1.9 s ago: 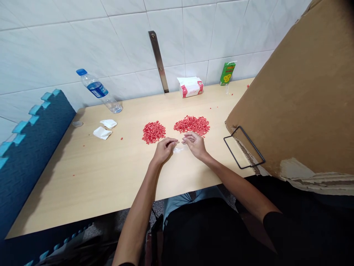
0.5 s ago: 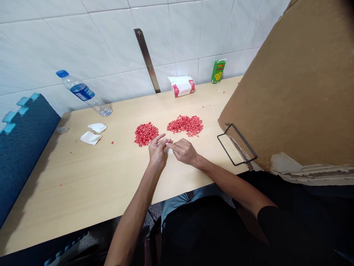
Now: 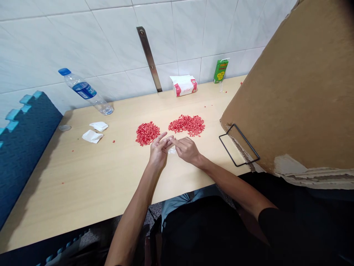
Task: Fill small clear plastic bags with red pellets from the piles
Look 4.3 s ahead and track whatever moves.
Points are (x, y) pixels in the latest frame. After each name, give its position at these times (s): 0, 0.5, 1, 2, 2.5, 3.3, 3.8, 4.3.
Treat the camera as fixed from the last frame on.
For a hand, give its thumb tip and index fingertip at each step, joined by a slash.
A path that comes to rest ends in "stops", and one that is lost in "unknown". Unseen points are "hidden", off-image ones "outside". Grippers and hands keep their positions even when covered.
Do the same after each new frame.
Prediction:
left hand: (168, 138)/(166, 133) (171, 140)/(167, 136) (170, 140)/(166, 136) (173, 144)/(172, 142) (172, 143)/(175, 142) stops
right hand: (177, 146)/(169, 140) (176, 144)/(169, 139) (174, 146)/(168, 140) (176, 141)/(176, 143) stops

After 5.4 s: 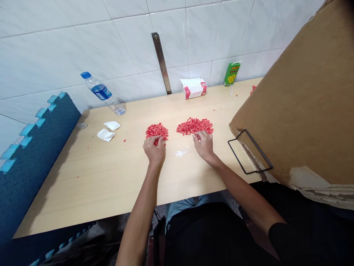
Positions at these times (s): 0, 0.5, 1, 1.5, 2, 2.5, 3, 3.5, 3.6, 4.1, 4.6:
small red pellet: hidden hidden (191, 131) (187, 136) (184, 144) (182, 144) (183, 145) (183, 146) (184, 145) stops
left hand: (162, 137)/(162, 137) (172, 142)/(172, 142) (183, 155)/(181, 149) (181, 149)/(182, 150) (180, 145)/(182, 146) (181, 144)/(182, 144) (182, 145)/(184, 145) (179, 143)/(181, 144) (182, 144)/(183, 145) (183, 145)/(184, 146) (185, 146)/(185, 147)
right hand: (194, 135)/(193, 136) (189, 135)/(189, 134) (191, 132)/(189, 130) (187, 137)/(189, 140) (185, 145)/(184, 145) (182, 149)/(179, 147) (183, 147)/(182, 148) (185, 142)/(185, 146) (185, 142)/(184, 147) (185, 142)/(185, 147) (185, 141)/(187, 145)

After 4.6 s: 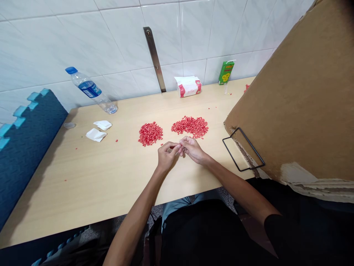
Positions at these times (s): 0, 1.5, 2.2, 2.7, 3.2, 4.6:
right hand: (180, 140)/(182, 145) (179, 145)/(181, 144) (179, 143)/(180, 144) (179, 143)/(180, 145) (178, 143)/(180, 144) (189, 135)/(189, 136)

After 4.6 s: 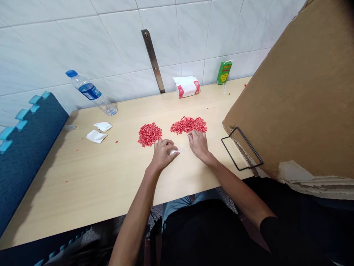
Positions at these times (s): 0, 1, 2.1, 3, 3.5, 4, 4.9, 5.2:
left hand: (179, 153)/(177, 151) (176, 147)/(176, 148) (175, 146)/(178, 146) (174, 143)/(175, 145) (175, 144)/(175, 145) (175, 144)/(176, 144) (177, 146)/(176, 145) (177, 146)/(176, 146)
right hand: (188, 135)/(188, 137) (181, 148)/(178, 149) (181, 149)/(176, 147) (177, 146)/(177, 144) stops

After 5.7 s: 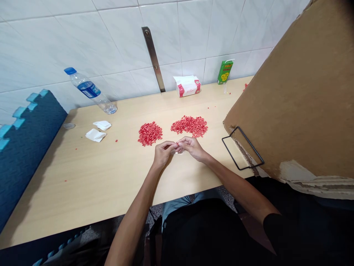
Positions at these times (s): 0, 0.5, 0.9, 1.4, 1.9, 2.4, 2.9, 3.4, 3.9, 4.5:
left hand: (177, 145)/(176, 145) (178, 145)/(177, 145) (179, 147)/(180, 144) (159, 140)/(156, 136) (168, 145)/(167, 144) (179, 152)/(177, 147) (179, 151)/(177, 147) (178, 145)/(178, 143) (165, 139)/(166, 139) (155, 143)/(153, 133)
right hand: (178, 144)/(178, 145) (178, 145)/(178, 144) (178, 144)/(179, 142) (196, 136)/(196, 135) (192, 137)/(192, 136) (190, 136)/(189, 136) (190, 136)/(190, 136) (184, 136)/(183, 141) (192, 130)/(191, 134) (191, 134)/(191, 136)

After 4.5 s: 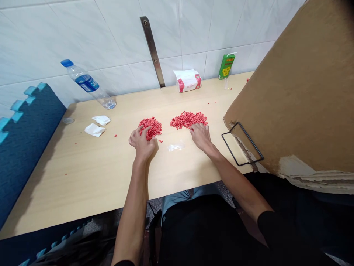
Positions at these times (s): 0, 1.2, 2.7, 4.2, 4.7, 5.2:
small red pellet: hidden (189, 128) (180, 138) (175, 142) stops
left hand: (155, 138)/(152, 128) (174, 149)/(172, 147) (170, 140)/(170, 138) (173, 141)/(174, 142) (173, 141)/(174, 142) (176, 143)/(176, 143)
right hand: (191, 130)/(190, 131) (189, 129)/(187, 128) (179, 139)/(180, 138) (176, 144)/(177, 143) stops

